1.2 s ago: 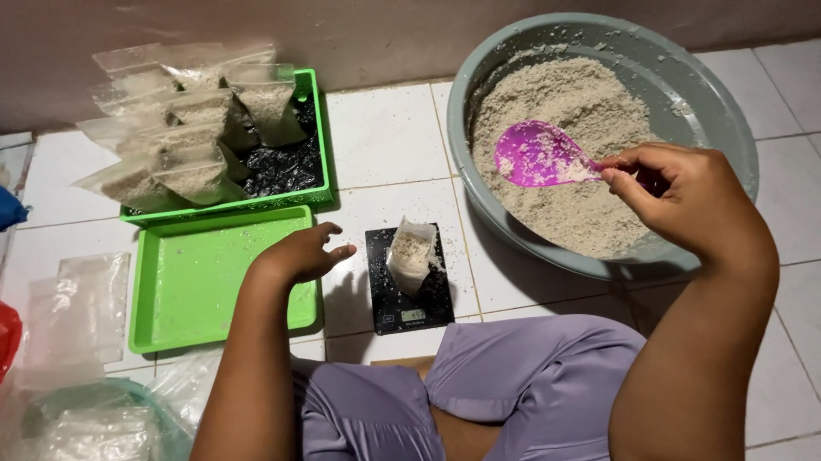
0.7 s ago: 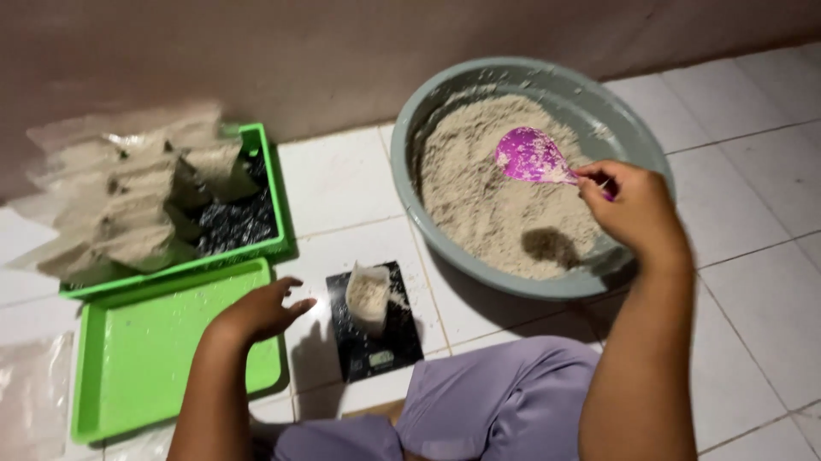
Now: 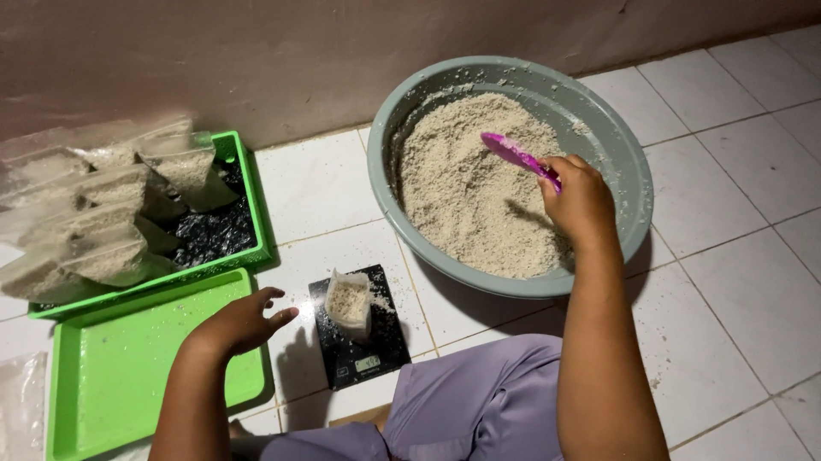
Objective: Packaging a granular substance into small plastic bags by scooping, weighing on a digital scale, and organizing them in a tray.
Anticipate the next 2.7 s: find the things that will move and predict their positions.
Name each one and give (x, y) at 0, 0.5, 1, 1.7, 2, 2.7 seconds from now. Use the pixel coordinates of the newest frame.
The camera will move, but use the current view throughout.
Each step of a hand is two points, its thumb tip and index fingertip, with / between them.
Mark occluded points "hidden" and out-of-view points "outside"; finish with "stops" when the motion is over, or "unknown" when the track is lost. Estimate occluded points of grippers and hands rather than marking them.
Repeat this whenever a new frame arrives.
magenta plastic scoop: (516, 154) (471, 156) (385, 234) (389, 228) (449, 190) (473, 226)
left hand: (294, 311)/(280, 296) (292, 310)/(275, 290) (288, 308)/(273, 292) (285, 295)/(279, 282) (286, 291)/(287, 292) (285, 296)/(291, 283)
right hand: (543, 185)/(541, 166) (518, 180)/(508, 166) (437, 242)/(431, 235) (446, 237)/(438, 230) (498, 200)/(490, 197) (491, 227)/(493, 227)

